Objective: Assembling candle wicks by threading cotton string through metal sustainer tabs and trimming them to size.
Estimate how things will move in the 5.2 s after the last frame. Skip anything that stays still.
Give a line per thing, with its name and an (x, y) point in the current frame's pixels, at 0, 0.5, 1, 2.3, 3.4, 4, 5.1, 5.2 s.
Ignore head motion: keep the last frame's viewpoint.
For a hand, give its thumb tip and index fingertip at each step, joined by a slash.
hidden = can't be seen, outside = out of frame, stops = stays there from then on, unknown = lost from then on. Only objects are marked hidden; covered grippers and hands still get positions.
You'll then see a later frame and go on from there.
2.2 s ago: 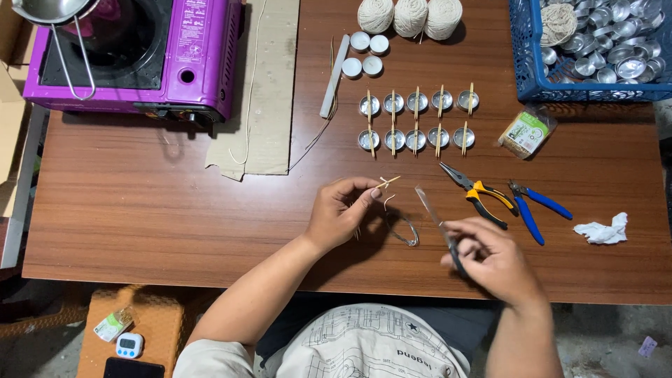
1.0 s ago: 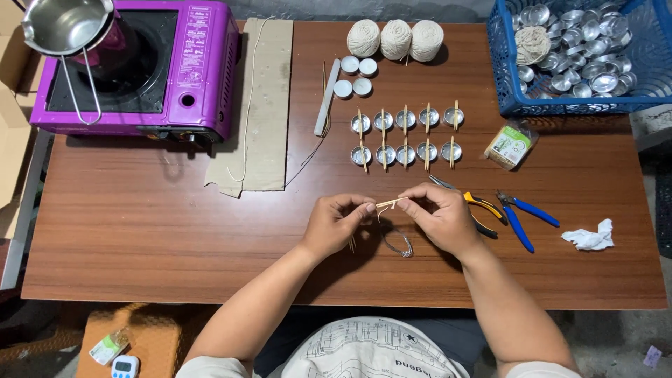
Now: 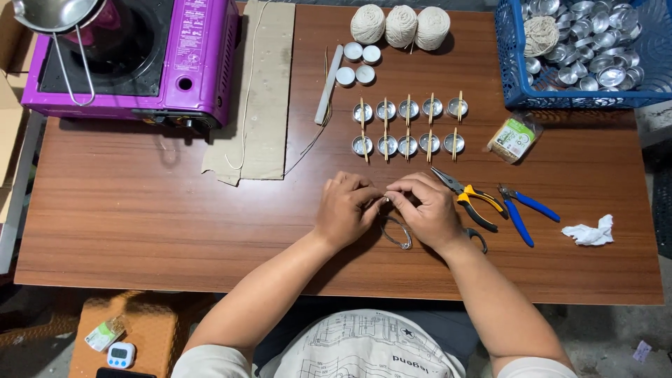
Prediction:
toothpick pair clamping a wick: (385, 197) (383, 201) (382, 201) (385, 182) (364, 190) stops
aluminium tealight cup: hidden hidden hidden (546, 6) hidden hidden (390, 77) (390, 77)
right hand: (389, 190)/(388, 189) (386, 194)/(385, 194) (388, 196)/(385, 198) (544, 11)/(541, 10) (365, 79)/(358, 57) (353, 82)/(350, 73) (328, 77)/(324, 57) (325, 78)/(322, 56)

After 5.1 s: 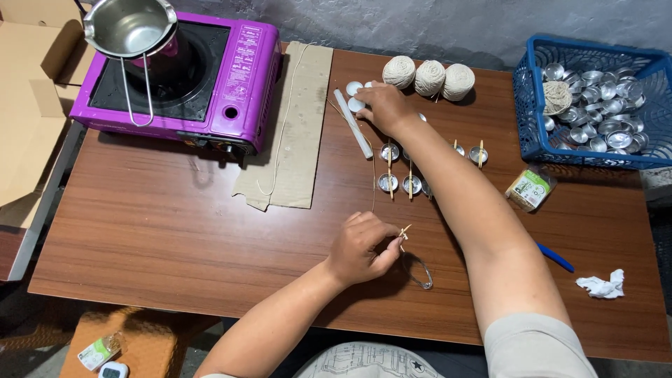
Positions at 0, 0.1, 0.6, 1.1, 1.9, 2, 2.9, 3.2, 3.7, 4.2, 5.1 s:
toothpick pair clamping a wick: (402, 232) (402, 232) (403, 233) (393, 218) (430, 146) (435, 124) (415, 122) stops
long thin waxed string: (374, 171) (374, 171) (374, 171) (374, 171) (374, 171) (374, 171) (374, 171) (379, 194) (381, 191) (382, 190) (385, 187)
left hand: (400, 238)/(400, 237) (401, 239)/(399, 236) (400, 241)/(399, 238) (392, 226)/(394, 223) (391, 223)/(389, 215) (390, 224)/(390, 216) (389, 223)/(389, 220) (377, 213)/(377, 210) (374, 209)/(374, 207) (364, 167)/(363, 159) (352, 154)/(363, 143)
right hand: (355, 115)/(353, 97) (352, 115)/(352, 96) (372, 114)/(371, 106) (378, 98)/(377, 89) (433, 161)/(433, 152) (439, 134)/(440, 128) (424, 121)/(428, 123) (384, 213)/(396, 215) (381, 216)/(385, 217) (376, 217)/(379, 215) (374, 216)/(377, 213)

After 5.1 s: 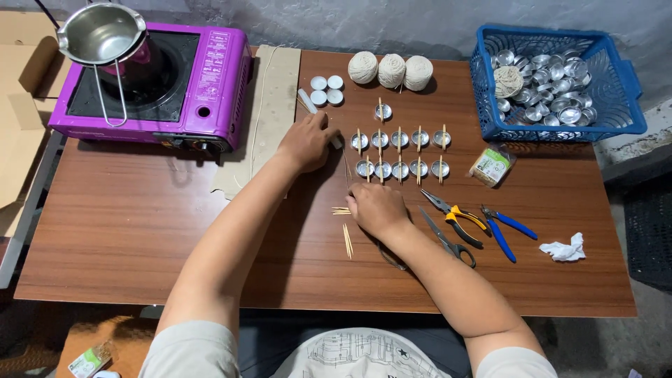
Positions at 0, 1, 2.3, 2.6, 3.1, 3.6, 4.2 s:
long thin waxed string: (346, 165) (333, 169) (357, 169) (356, 176) (355, 181) (352, 184) (348, 183)
left hand: (324, 145)/(333, 134) (328, 148)/(335, 146) (343, 156)/(355, 168) (308, 129)/(339, 144) (319, 123)/(355, 131) (308, 118)/(338, 142) (329, 125)/(348, 155)
right hand: (349, 202)/(352, 199) (348, 200)/(350, 198) (357, 195)/(353, 163) (360, 186)/(358, 213) (363, 185)/(360, 211) (359, 186)/(366, 212) (353, 198)/(338, 214)

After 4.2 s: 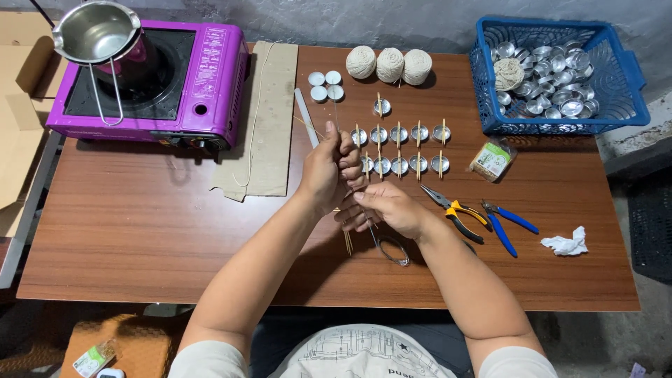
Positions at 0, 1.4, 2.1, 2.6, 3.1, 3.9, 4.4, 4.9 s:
long thin waxed string: (346, 178) (353, 180) (353, 174) (374, 189) (383, 199) (358, 196) (348, 181) (364, 175)
left hand: (326, 120)/(345, 149) (312, 127)/(349, 153) (339, 191)/(341, 190) (362, 219)/(366, 235) (370, 236)/(376, 256) (359, 206)/(360, 217) (355, 188)/(370, 186) (354, 171)/(366, 173)
right hand: (351, 193)/(337, 209) (357, 182)/(361, 201) (377, 180)/(379, 178) (394, 165)/(391, 165) (399, 163)/(394, 168) (363, 197)/(362, 198) (355, 184)/(345, 194) (364, 186)/(364, 190)

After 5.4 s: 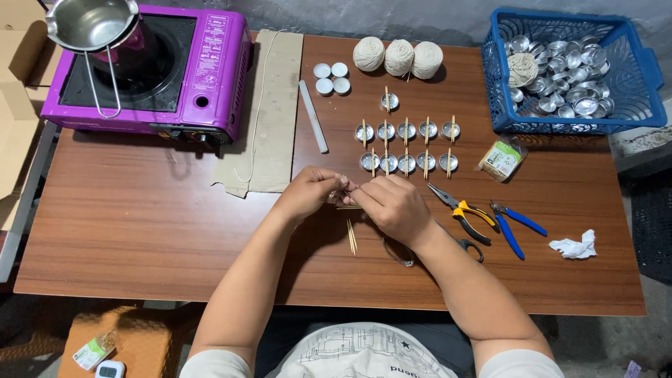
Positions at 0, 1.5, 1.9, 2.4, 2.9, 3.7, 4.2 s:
long thin waxed string: (350, 190) (361, 190) (361, 192) (359, 182) (356, 181) (279, 98) (276, 99)
left hand: (347, 180)/(353, 190) (356, 190)/(364, 185) (355, 192)/(366, 184) (355, 184)/(363, 175) (352, 181)/(356, 168) (270, 97)/(252, 83) (304, 141)/(302, 124)
right hand: (352, 193)/(356, 196) (361, 181)/(363, 181) (358, 182)/(361, 179) (363, 183)/(360, 171) (364, 182)/(358, 170) (350, 201)/(345, 190) (366, 189)/(363, 185)

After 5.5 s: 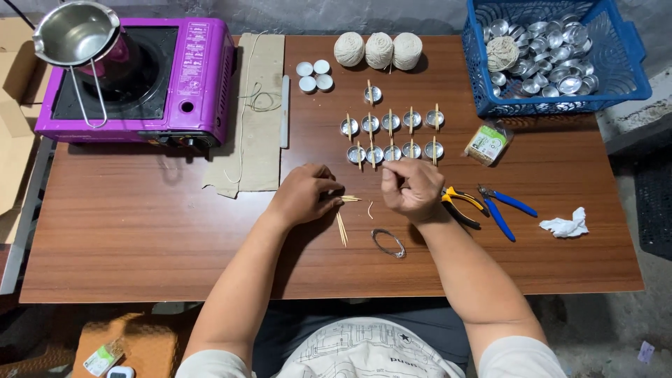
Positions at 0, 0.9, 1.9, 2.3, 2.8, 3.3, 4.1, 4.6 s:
short white wick piece: (370, 210) (370, 210) (377, 168) (384, 171) (377, 174) (367, 183) (362, 186) (361, 188)
pair of wooden toothpicks: (345, 197) (341, 162) (338, 168) (334, 162) (343, 166) (361, 186) stops
left hand: (338, 200)/(338, 188) (332, 175)/(339, 161) (342, 177)/(344, 172) (338, 172)/(341, 167) (347, 182)/(350, 174) (360, 205)/(367, 199) stops
right hand: (383, 170)/(384, 168) (376, 188)/(365, 187) (375, 166)/(376, 159) (386, 165)/(378, 161) (377, 172)/(373, 169) (369, 180)/(365, 177) (364, 186)/(360, 182) (367, 186)/(360, 170)

